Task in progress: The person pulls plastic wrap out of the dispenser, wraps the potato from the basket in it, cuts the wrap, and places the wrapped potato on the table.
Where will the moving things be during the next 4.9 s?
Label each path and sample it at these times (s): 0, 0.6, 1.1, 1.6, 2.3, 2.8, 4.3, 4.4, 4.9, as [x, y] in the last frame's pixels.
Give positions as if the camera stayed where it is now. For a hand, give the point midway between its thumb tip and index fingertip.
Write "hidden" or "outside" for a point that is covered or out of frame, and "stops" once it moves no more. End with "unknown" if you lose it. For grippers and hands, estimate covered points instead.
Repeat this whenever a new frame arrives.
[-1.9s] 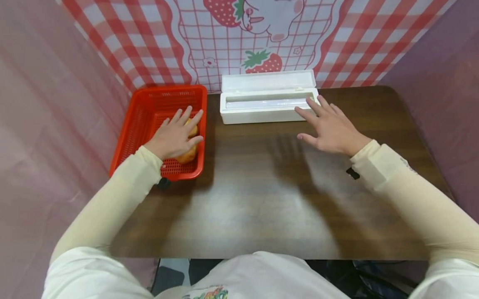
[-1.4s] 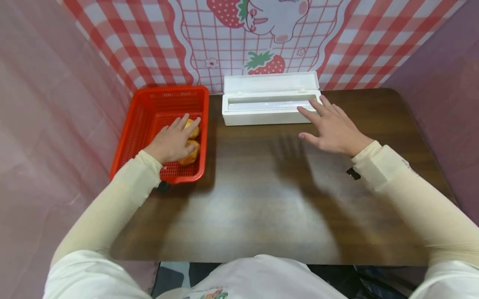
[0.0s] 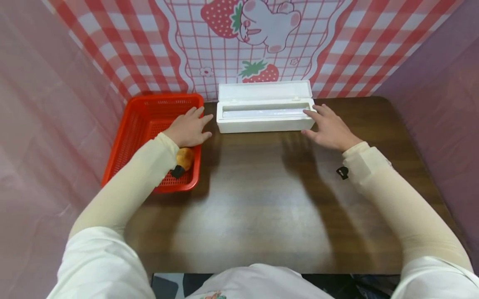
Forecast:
left hand: [216, 126] [221, 117] [226, 114] [229, 113] [229, 113] [228, 116] [228, 112] stops
right hand: [306, 121] [306, 121] [310, 115] [310, 113] [308, 109] [305, 109] [309, 110] stops

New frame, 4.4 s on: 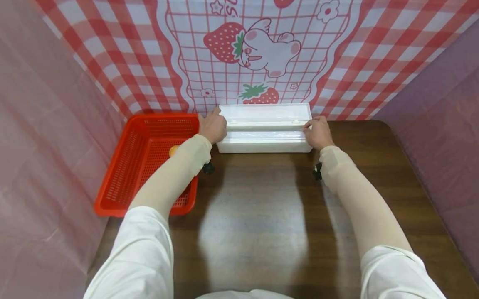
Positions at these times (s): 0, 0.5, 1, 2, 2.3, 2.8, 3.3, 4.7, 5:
clear plastic wrap sheet: [265, 135] [265, 134] [266, 133] [266, 133] [266, 132] [266, 131] [267, 129] [265, 124] [265, 122]
left hand: [228, 130] [227, 129] [227, 128] [227, 125] [226, 124] [226, 122] [225, 119] [223, 108] [222, 105]
right hand: [308, 130] [309, 130] [310, 131] [313, 127] [314, 125] [316, 122] [318, 120] [320, 108] [322, 105]

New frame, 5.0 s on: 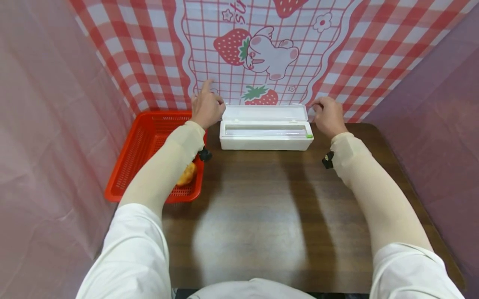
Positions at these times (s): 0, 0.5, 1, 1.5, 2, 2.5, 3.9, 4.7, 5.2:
clear plastic wrap sheet: [266, 120] [266, 118] [267, 116] [268, 113] [269, 112] [270, 112] [273, 105] [276, 102] [276, 99]
left hand: [228, 104] [227, 100] [227, 94] [226, 90] [225, 86] [226, 85] [226, 71] [223, 62] [223, 55]
right hand: [317, 105] [320, 103] [323, 98] [327, 96] [329, 94] [333, 94] [344, 82] [348, 73] [356, 65]

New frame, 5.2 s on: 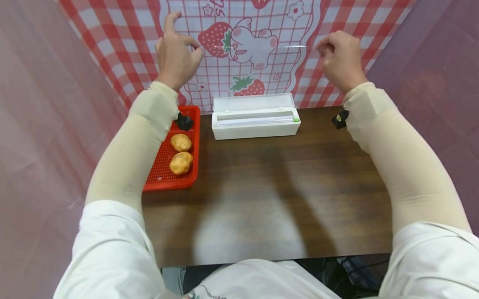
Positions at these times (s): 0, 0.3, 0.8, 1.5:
left hand: [205, 47] [203, 42] [201, 34] [202, 36]
right hand: [325, 47] [326, 42] [330, 34] [335, 36]

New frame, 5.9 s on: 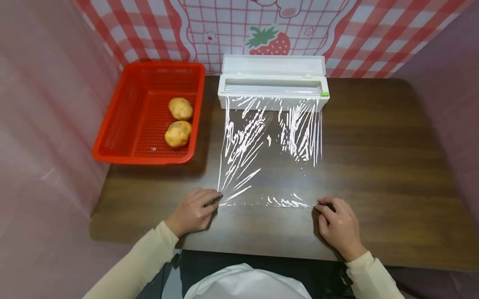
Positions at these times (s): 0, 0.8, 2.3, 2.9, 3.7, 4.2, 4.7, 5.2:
yellow potato: [178, 134] [180, 134] [235, 122] [249, 138] [269, 160] [272, 170] [274, 178] [273, 180]
left hand: [222, 204] [188, 125] [238, 124] [253, 140] [273, 161] [275, 171] [278, 177] [278, 179]
right hand: [322, 207] [333, 209] [335, 201] [321, 199] [303, 205] stops

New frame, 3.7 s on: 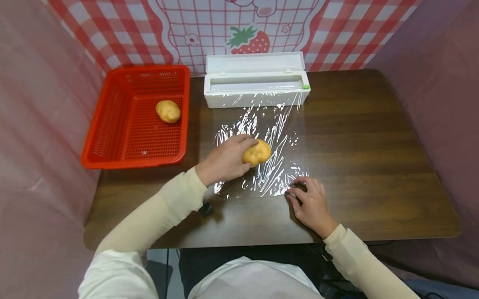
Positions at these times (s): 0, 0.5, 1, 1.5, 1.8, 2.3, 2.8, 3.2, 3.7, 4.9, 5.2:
yellow potato: [256, 153] [260, 162] [262, 170] [262, 172] [262, 172] stops
left hand: [260, 153] [263, 163] [266, 169] [267, 171] [266, 171] [253, 167] [229, 188] [225, 199] [225, 196] [220, 179] [221, 172]
right hand: [292, 193] [292, 194] [288, 191] [290, 192] [296, 184] [303, 189] [308, 193] [309, 192] [310, 189] [309, 177] [308, 173]

